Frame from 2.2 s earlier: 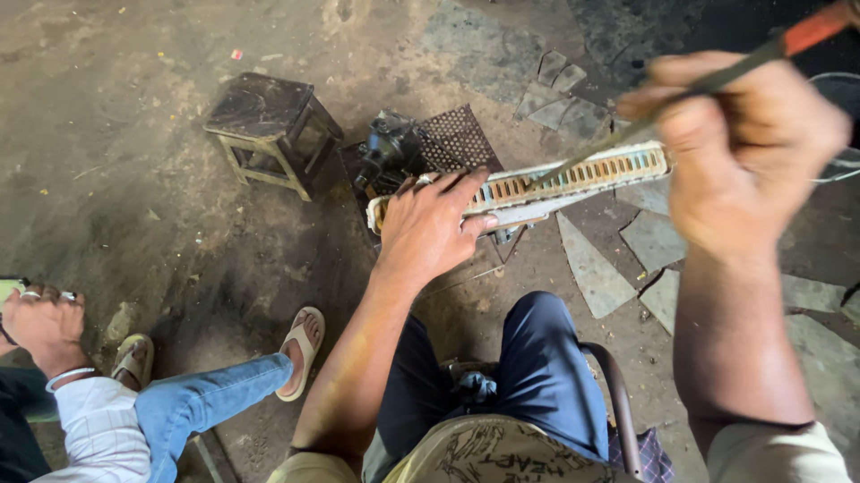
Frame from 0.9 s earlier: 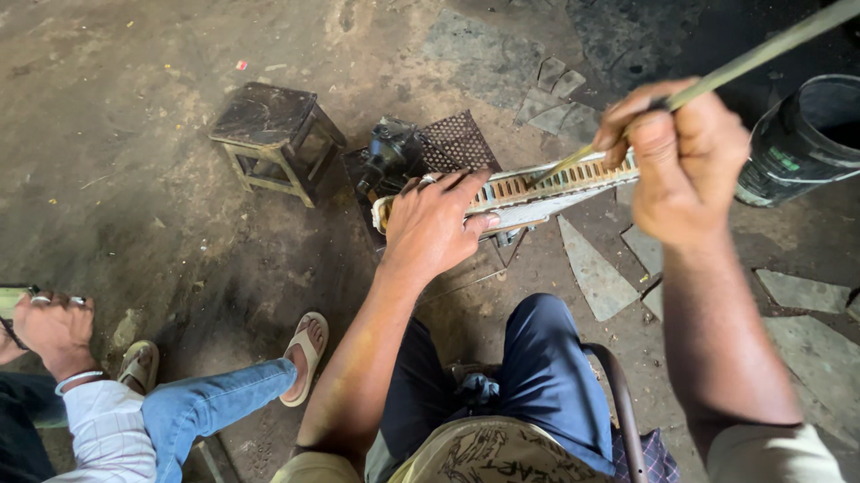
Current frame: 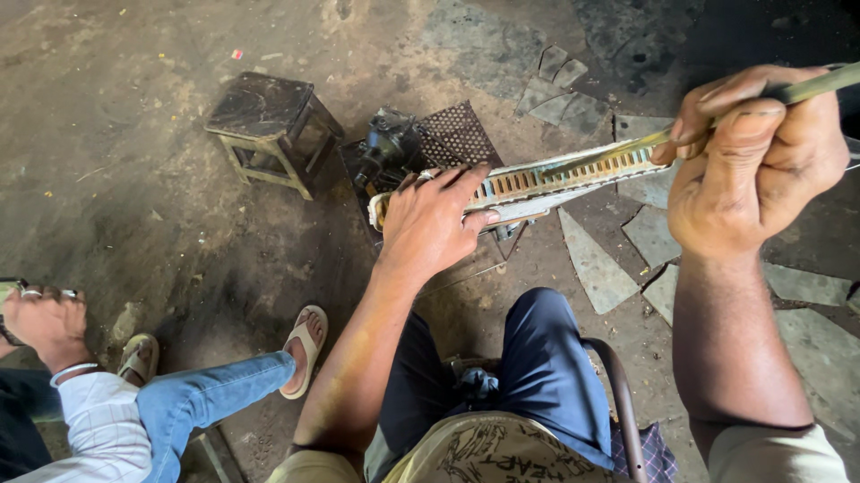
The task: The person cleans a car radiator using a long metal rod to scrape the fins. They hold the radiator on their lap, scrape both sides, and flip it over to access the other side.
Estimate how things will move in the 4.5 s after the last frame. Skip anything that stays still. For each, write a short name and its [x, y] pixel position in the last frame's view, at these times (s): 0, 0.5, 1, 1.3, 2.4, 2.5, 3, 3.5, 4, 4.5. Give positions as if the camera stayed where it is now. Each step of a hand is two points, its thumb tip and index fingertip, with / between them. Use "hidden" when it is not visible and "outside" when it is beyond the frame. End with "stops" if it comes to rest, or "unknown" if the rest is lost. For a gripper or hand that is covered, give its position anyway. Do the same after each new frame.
long thin metal rod with orange end: [692, 129] [685, 127] [689, 132] [690, 130] [693, 87] [686, 84] [578, 137] [573, 147] [578, 144] [591, 135]
right hand: [757, 119]/[722, 111] [741, 122]/[708, 114] [754, 120]/[715, 111] [744, 120]/[706, 117] [576, 151]/[580, 117] [621, 136]/[621, 97] [527, 180]/[528, 159] [583, 140]/[591, 105] [587, 128]/[604, 96] [607, 117]/[621, 84]

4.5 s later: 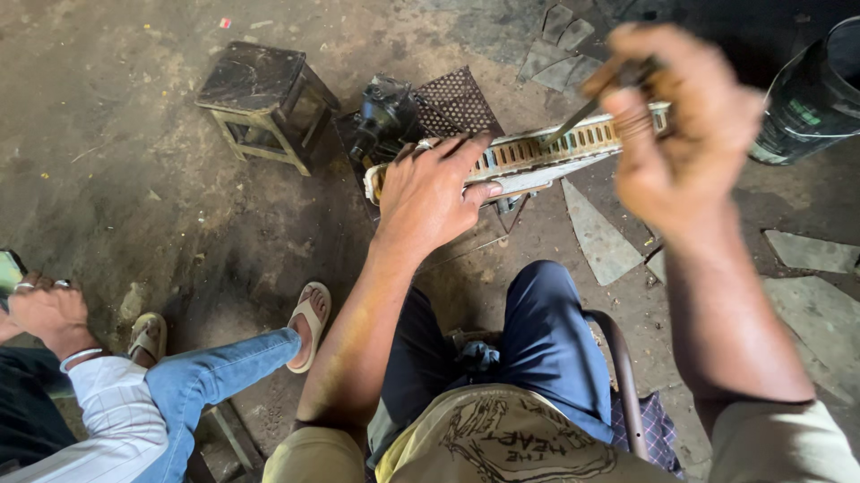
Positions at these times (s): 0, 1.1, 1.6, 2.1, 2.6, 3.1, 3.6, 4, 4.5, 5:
long thin metal rod with orange end: [594, 103] [576, 117] [652, 81] [568, 118] [672, 78] [569, 124] [647, 87] [572, 119] [644, 74] [707, 59]
right hand: [612, 83]/[627, 45] [580, 102]/[596, 67] [696, 31]/outside [569, 107]/[579, 79] [738, 41]/outside [569, 118]/[583, 87] [709, 50]/outside [565, 123]/[588, 81] [603, 92]/[588, 92] [540, 162]/[542, 125]

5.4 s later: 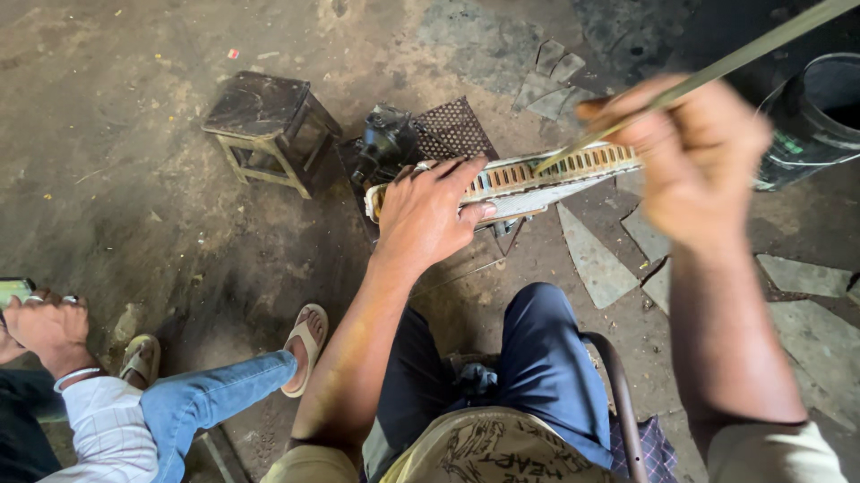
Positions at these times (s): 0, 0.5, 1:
long thin metal rod with orange end: [696, 82] [697, 111] [705, 120]
right hand: [632, 114]/[623, 111] [770, 90]/[775, 72] [799, 71]/[817, 63]

